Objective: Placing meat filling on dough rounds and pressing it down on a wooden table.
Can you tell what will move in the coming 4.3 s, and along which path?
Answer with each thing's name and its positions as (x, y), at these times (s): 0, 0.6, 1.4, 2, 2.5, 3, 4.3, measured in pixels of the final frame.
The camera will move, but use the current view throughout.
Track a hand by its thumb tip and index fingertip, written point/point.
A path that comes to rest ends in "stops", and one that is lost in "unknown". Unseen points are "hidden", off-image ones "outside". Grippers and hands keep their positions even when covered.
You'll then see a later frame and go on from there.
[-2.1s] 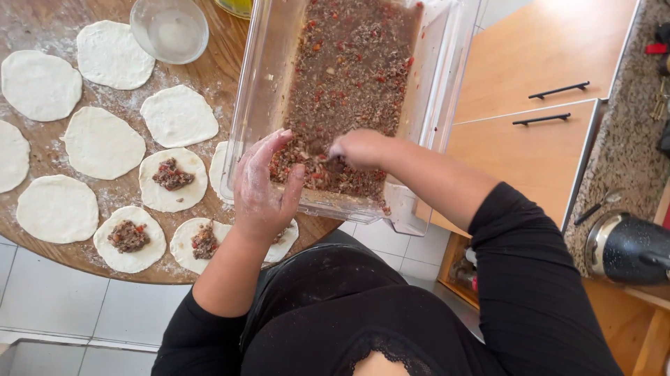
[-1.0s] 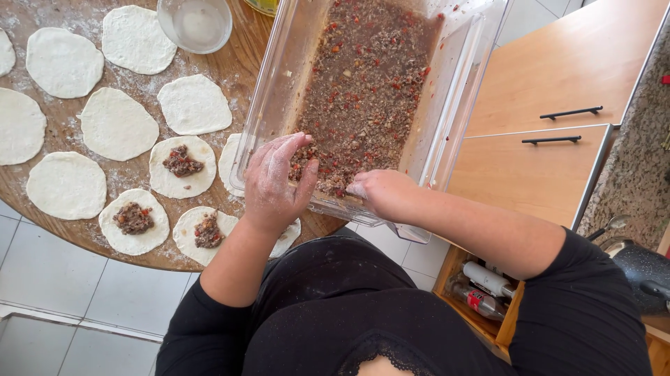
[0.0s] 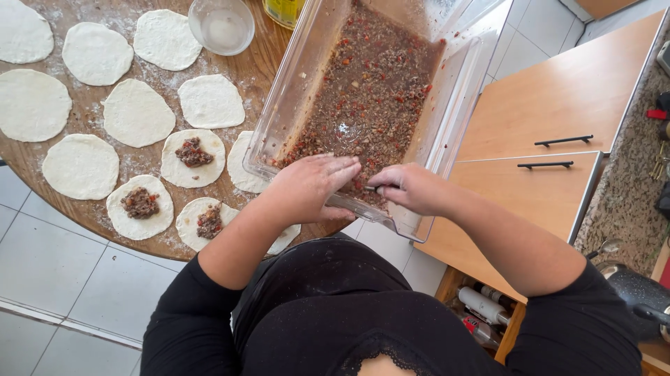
metal spoon with black handle: (368, 188) (353, 157) (237, 112) (233, 107) (219, 104) (360, 104) (328, 179)
portion of minced meat filling: hidden (334, 146) (230, 96) (227, 93) (218, 87) (202, 94) (202, 94)
left hand: (351, 220)/(357, 164) (279, 184)/(255, 142) (140, 147)/(130, 130) (232, 108)/(224, 86) (216, 99)/(201, 71) (284, 144)/(279, 118) (312, 155)/(293, 125)
right hand: (383, 192)/(369, 184) (374, 173)/(362, 166) (242, 128)/(241, 114) (237, 127)/(237, 109) (220, 125)/(223, 111) (366, 110)/(362, 100) (355, 190)/(344, 186)

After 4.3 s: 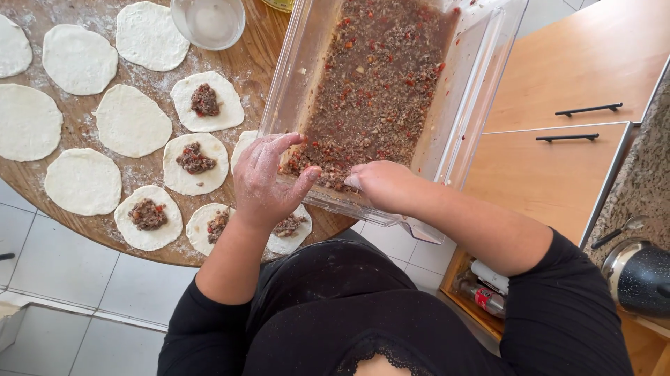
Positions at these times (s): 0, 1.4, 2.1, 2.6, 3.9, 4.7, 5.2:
metal spoon with black handle: (337, 181) (364, 170) (178, 129) (174, 108) (359, 129) (330, 169) (317, 165)
portion of minced meat filling: hidden (341, 167) (154, 115) (155, 105) (113, 115) stops
left hand: (319, 166)/(297, 137) (331, 213)/(305, 143) (140, 170)/(111, 147) (167, 134)/(146, 105) (302, 167)/(295, 143) (305, 160)/(292, 137) (304, 161)/(290, 139)
right hand: (365, 191)/(354, 187) (385, 180)/(372, 174) (191, 148)/(179, 130) (192, 134)/(180, 116) (384, 139)/(368, 133) (351, 175)/(336, 170) (332, 170)/(318, 166)

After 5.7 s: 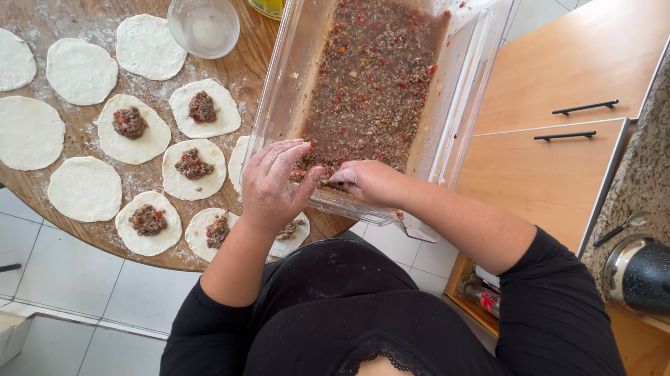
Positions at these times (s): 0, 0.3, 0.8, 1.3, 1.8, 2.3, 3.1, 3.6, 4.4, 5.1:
metal spoon with black handle: (329, 183) (330, 186) (349, 191) (351, 188) (283, 153) (129, 180) (150, 184) (264, 141) (334, 112) (313, 174)
portion of minced meat filling: hidden hidden hidden hidden (246, 146) (103, 174) (116, 177) (85, 188) stops
left hand: (319, 167)/(306, 147) (317, 169)/(305, 149) (346, 218)/(338, 167) (346, 223)/(336, 153) (214, 191)/(172, 153) (108, 192)/(89, 175) (132, 188)/(111, 168) (183, 171)/(166, 154) (306, 168)/(298, 147) (307, 173)/(300, 153)
right hand: (347, 188)/(330, 183) (349, 192)/(331, 187) (364, 198)/(347, 190) (372, 194)/(353, 185) (308, 170)/(293, 159) (150, 193)/(135, 181) (167, 198)/(157, 184) (278, 171)/(277, 155) (363, 121)/(351, 123) (337, 186)/(322, 178)

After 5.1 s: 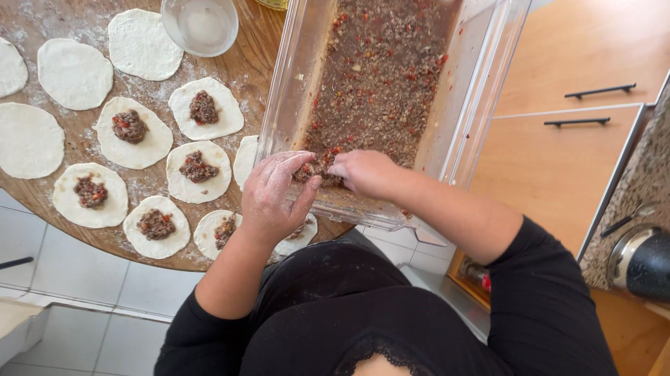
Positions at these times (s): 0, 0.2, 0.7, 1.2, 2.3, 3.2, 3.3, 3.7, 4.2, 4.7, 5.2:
metal spoon with black handle: (322, 172) (323, 178) (327, 187) (349, 188) (290, 146) (187, 58) (190, 60) (189, 62) (180, 57) (213, 104) (383, 147)
portion of minced meat filling: hidden hidden hidden hidden (266, 120) (173, 41) (174, 42) (172, 47) (163, 45) (148, 51) (148, 51)
left hand: (317, 177)/(309, 157) (317, 180)/(311, 161) (317, 182)/(309, 165) (317, 184)/(308, 165) (214, 198)/(179, 168) (85, 181)/(56, 151) (103, 163)/(77, 131) (188, 95)/(177, 54) (184, 84)/(168, 45) (160, 98)/(137, 63) (318, 167)/(325, 147)
right hand: (347, 184)/(331, 176) (349, 189)/(332, 181) (351, 201)/(333, 193) (378, 191)/(358, 187) (307, 166)/(295, 145) (198, 84)/(191, 62) (199, 81)/(193, 61) (199, 79)/(193, 63) (190, 80)/(182, 60) (229, 133)/(229, 112) (401, 158)/(396, 155)

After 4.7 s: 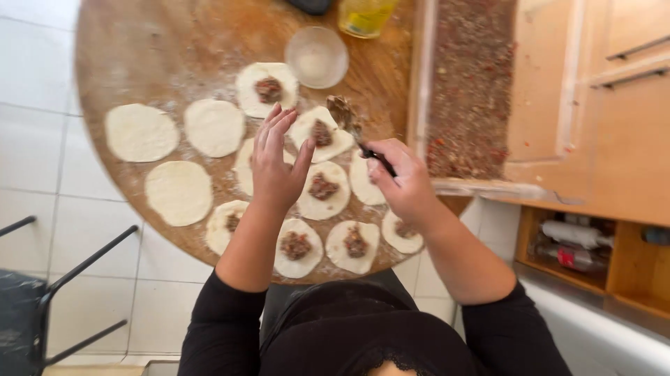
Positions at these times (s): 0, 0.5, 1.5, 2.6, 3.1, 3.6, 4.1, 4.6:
metal spoon with black handle: (355, 134) (473, 148) (433, 175) (447, 194) (464, 186) (395, 177) (207, 192) (205, 191)
portion of minced meat filling: hidden hidden hidden hidden (439, 189) (366, 167) (189, 186) (189, 188)
left hand: (309, 137)/(292, 110) (460, 173)/(467, 153) (466, 169)/(463, 154) (466, 169)/(463, 156) (440, 192)/(438, 177) (295, 230)/(283, 220) (198, 224)/(173, 213) (203, 195)/(173, 182)
right hand: (373, 157)/(369, 138) (495, 155)/(487, 154) (451, 179)/(442, 179) (469, 200)/(452, 199) (492, 185)/(473, 187) (422, 183)/(404, 179) (224, 202)/(211, 191) (224, 207)/(207, 193)

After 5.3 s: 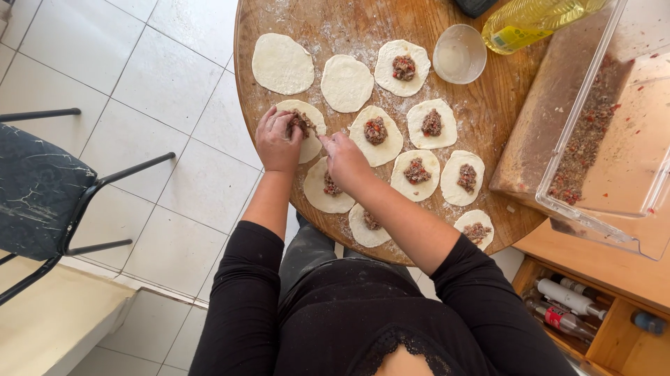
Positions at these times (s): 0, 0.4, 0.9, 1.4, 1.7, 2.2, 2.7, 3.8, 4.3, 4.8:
metal spoon with black handle: (314, 131) (318, 137) (466, 152) (548, 163) (511, 191) (517, 210) (527, 212) (564, 201) (506, 146) (361, 107)
portion of minced meat filling: hidden hidden hidden hidden hidden hidden hidden (539, 195) (491, 120) (354, 92)
left hand: (294, 127)/(292, 120) (301, 142)/(292, 118) (318, 124)/(308, 106) (596, 208)/(610, 187) (598, 204)/(611, 184) (588, 202)/(595, 183) (587, 210)/(595, 191) (550, 203)/(559, 183) (396, 183)/(394, 163) (344, 115)/(335, 88)
right hand: (331, 154)/(319, 135) (328, 150)/(318, 139) (478, 182)/(474, 161) (563, 173)/(551, 164) (524, 198)/(510, 192) (529, 217)/(515, 210) (547, 227)/(535, 221) (588, 210)/(566, 205) (525, 165)/(511, 148) (369, 121)/(363, 104)

